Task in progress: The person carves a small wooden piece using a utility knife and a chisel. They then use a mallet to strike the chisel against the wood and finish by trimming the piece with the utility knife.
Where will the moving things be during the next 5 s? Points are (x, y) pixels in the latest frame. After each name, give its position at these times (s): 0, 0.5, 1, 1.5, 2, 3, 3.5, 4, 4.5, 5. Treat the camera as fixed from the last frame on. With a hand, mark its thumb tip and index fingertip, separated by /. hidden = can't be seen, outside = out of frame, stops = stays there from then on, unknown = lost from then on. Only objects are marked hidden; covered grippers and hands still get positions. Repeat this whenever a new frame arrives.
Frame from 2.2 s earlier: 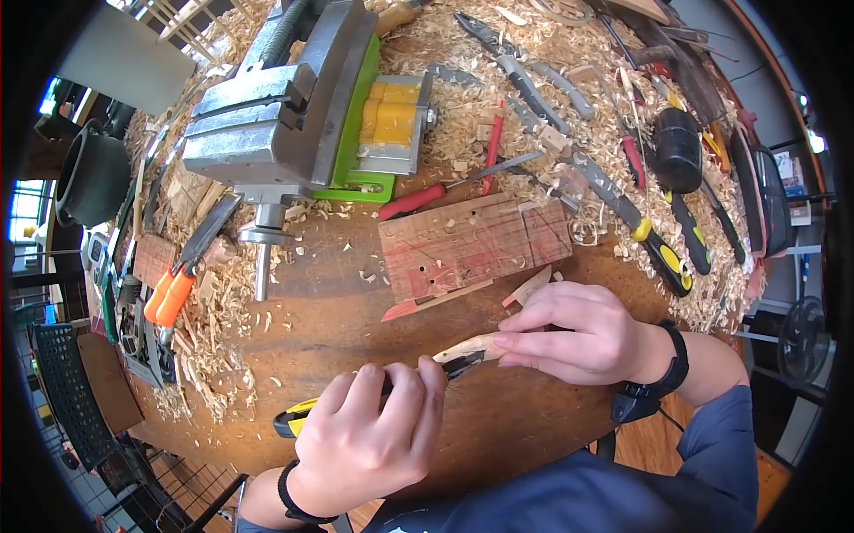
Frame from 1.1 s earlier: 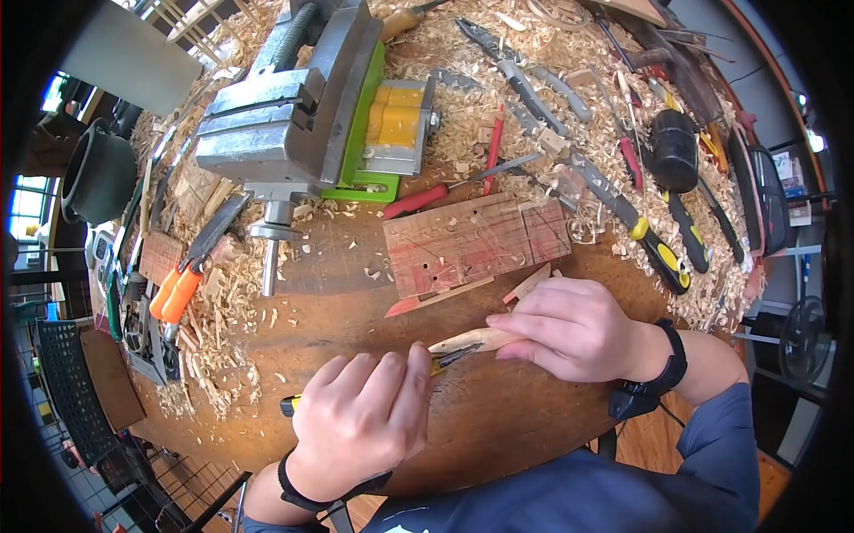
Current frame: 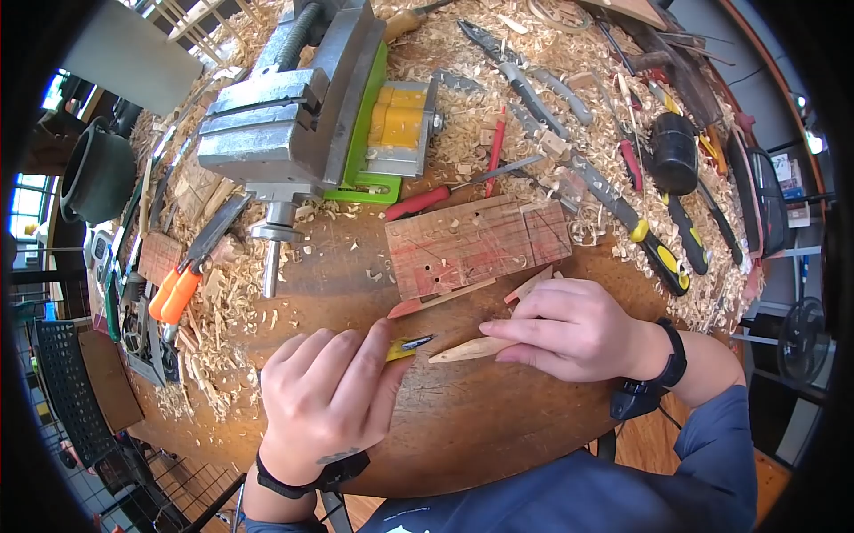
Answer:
yellow utility knife: (392, 353) (334, 346) (348, 312) (310, 355) stops
small carved wooden piece: (482, 348) (485, 354) (491, 357) (486, 364) (499, 372) (523, 379) (518, 372) (527, 369) hidden hidden
orange-handled chisel: (198, 264) (198, 264) (198, 264) (196, 264) (165, 271) (368, 498) (447, 464) (500, 427) (550, 456) (631, 456)
left hand: (395, 364)/(385, 328) (356, 342)/(324, 330) (346, 333)/(333, 311) (176, 309)/(172, 290) (150, 313)/(129, 299) (559, 480)/(527, 486) (758, 347)/(671, 371) (739, 288)/(632, 419) (765, 368)/(640, 459) (796, 395)/(702, 433)
right hand: (507, 358)/(489, 329) (511, 352)/(495, 337) (525, 330)/(523, 317) (524, 329)/(522, 319) (524, 329)/(520, 321) (520, 346)/(521, 334) stops

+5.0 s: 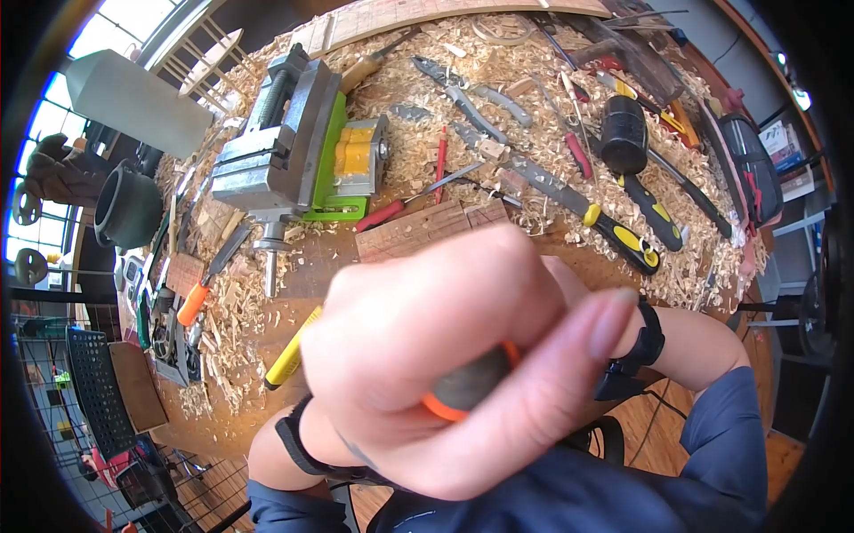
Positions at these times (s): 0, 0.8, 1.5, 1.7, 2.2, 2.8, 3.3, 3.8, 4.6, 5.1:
orange-handled chisel: (470, 380) (500, 360) (519, 348) (503, 317) (489, 308) (494, 283) (490, 277) (489, 282) (486, 290) (489, 270)
black rubber mallet: (645, 151) (645, 151) (644, 152) (644, 151) (640, 137) (693, 52) (725, 64) (630, 170) (659, 138) (736, 86)
left hand: (639, 297)/(504, 346) (608, 336)/(556, 346) (616, 381)/(555, 393) (614, 345)/(559, 357) (599, 330)/(541, 356) (606, 309)/(523, 346) (579, 306)/(528, 346) (573, 303)/(524, 328) (566, 301)/(516, 347) (558, 302)/(532, 336)
right hand: (474, 332)/(473, 320) (498, 326)/(482, 288) (725, 233)/(718, 213) (721, 221)/(718, 202) (726, 190)/(733, 176) (794, 216)/(794, 212) unknown

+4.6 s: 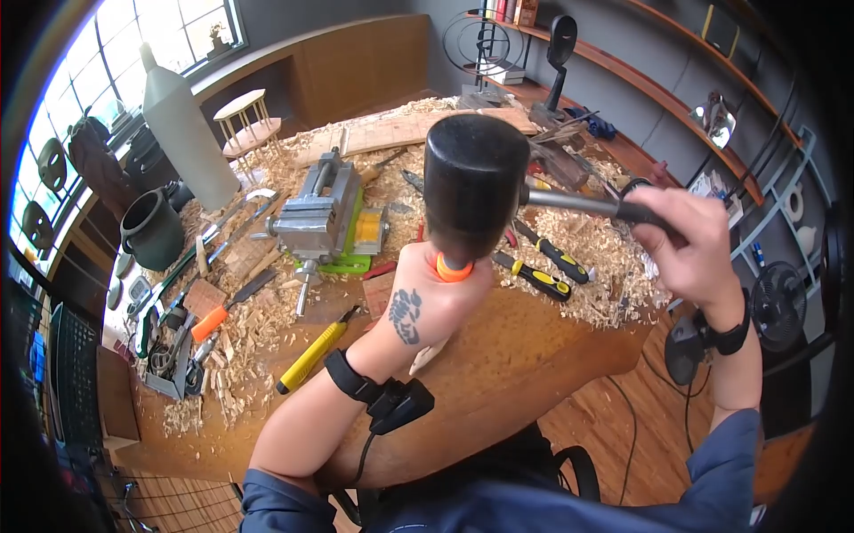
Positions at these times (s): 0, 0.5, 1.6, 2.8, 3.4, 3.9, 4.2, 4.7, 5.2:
orange-handled chisel: (454, 269) (454, 263) (432, 267) hidden (450, 261) (445, 257) (457, 273) (422, 256) (430, 287)
black rubber mallet: (520, 195) (546, 163) (592, 194) (513, 217) (570, 111) (559, 169) (573, 205) (550, 215) (550, 209)
left hand: (488, 259)/(470, 284) (486, 265)/(477, 283) (478, 268)/(449, 291) (482, 266)/(466, 280) (486, 261)/(471, 281) (484, 260)/(465, 281) (491, 271)/(471, 288) (470, 265)/(443, 283) (478, 287)/(440, 301)
right hand: (631, 228)/(632, 199) (643, 214)/(648, 179) (644, 239)/(647, 226) (614, 255)/(609, 215) (651, 197)/(655, 157) (625, 221)/(625, 202) (614, 243)/(621, 245) (594, 252)/(601, 242) (451, 328)/(450, 318)

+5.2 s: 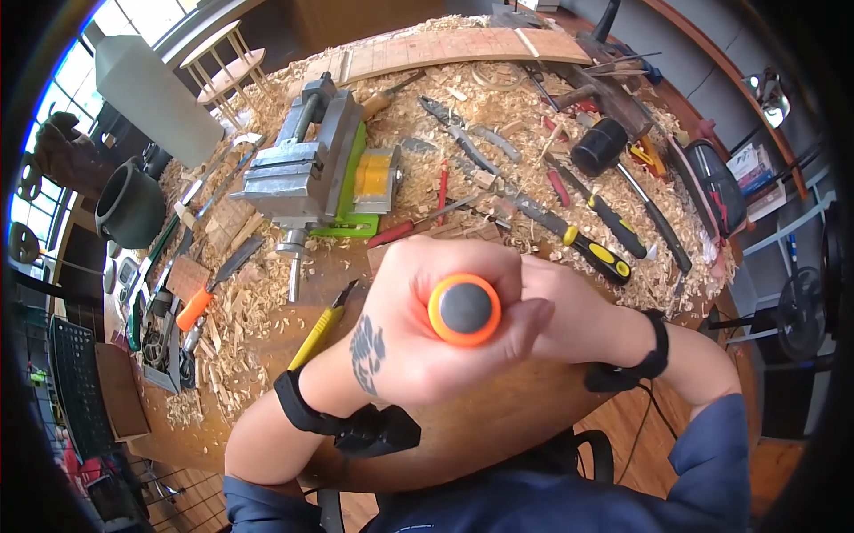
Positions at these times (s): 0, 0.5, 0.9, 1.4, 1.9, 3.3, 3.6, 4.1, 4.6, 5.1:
orange-handled chisel: (464, 310) (376, 371) (488, 357) (320, 308) (318, 301) (345, 326) (359, 341) (384, 365) (429, 397) (524, 296)
left hand: (543, 315)/(480, 337) (473, 345)/(407, 362) (532, 322)/(471, 340) (405, 272)/(356, 319) (403, 268)/(351, 305) (425, 293)/(369, 320) (453, 320)/(398, 337) (481, 352)/(436, 355) (518, 373)/(471, 374) (565, 289)/(510, 291)
right hand: (486, 326)/(484, 311) (465, 338)/(460, 323) (470, 334)/(465, 323) (467, 340)/(462, 322) (470, 343)/(468, 328) (467, 342)/(460, 324) (465, 341)/(457, 327) (466, 341)/(461, 323) (467, 342)/(462, 326) (474, 333)/(475, 324)

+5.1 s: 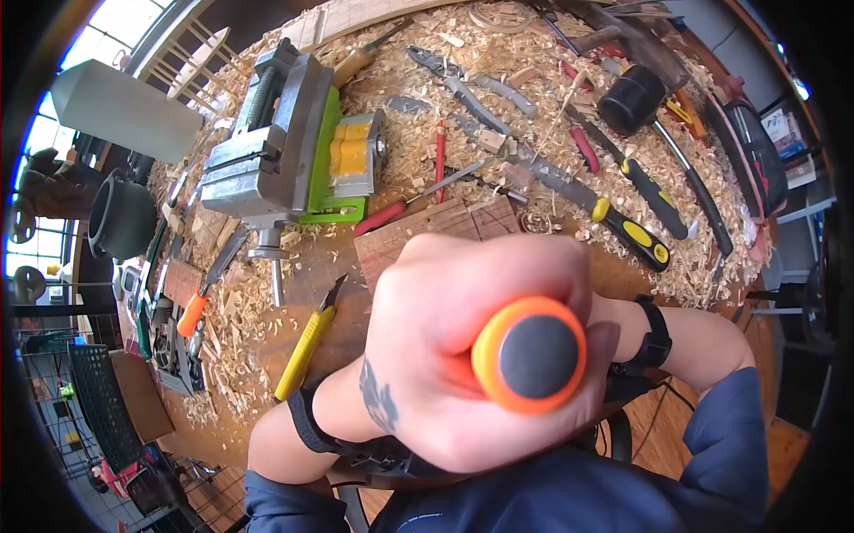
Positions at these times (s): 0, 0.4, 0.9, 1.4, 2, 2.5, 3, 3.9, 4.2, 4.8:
orange-handled chisel: (528, 354) (522, 318) (539, 343) (544, 172) (528, 425) (443, 460) (454, 491) (187, 436) (109, 450) (130, 405)
left hand: (591, 336)/(506, 358) (601, 317)/(517, 331) (595, 337)/(524, 349) (609, 212)/(584, 220) (575, 397)/(530, 423) (523, 439)/(461, 449) (526, 453)/(456, 479) (294, 395)/(247, 420) (134, 399)/(158, 422) (173, 316)/(175, 381)
right hand: (482, 331)/(484, 321) (474, 331)/(473, 316) (475, 338)/(484, 319) (472, 347)/(471, 329) (483, 338)/(485, 320) (475, 341)/(473, 323) (475, 341)/(473, 321) (472, 343)/(472, 322) (471, 346)/(471, 323) (472, 373)/(487, 357)

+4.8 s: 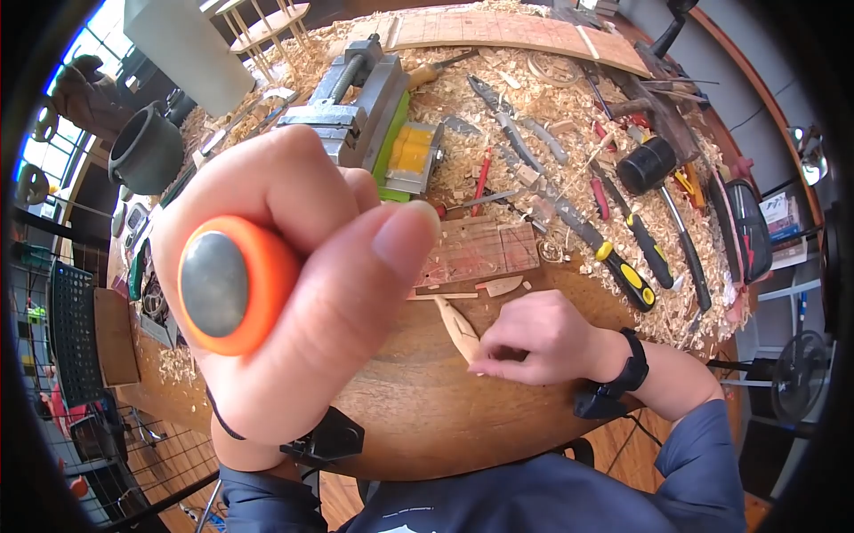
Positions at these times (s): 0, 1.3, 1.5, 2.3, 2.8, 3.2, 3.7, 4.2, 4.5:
small carved wooden piece: (460, 332) (466, 333) (465, 331) (464, 334) (464, 334) (465, 334) (455, 315) (473, 358) (473, 358)
orange-handled chisel: (236, 284) (401, 408) (401, 401) (412, 384) (393, 382) (391, 378) (446, 428) (384, 399) (385, 397)
left hand: (379, 199)/(307, 272) (508, 388)/(447, 403) (507, 379)/(445, 396) (533, 360)/(451, 376) (497, 358)/(443, 384) (493, 349)/(437, 376) (552, 400)/(479, 402) (484, 385)/(430, 407) (484, 387)/(437, 404)
right hand: (478, 369)/(494, 356) (480, 372)/(470, 323) (481, 372)/(470, 323) (480, 372)/(470, 323) (480, 372)/(470, 322) (480, 373)/(470, 323) (480, 373)/(469, 322) (630, 266)/(626, 236) (694, 265)/(696, 247)

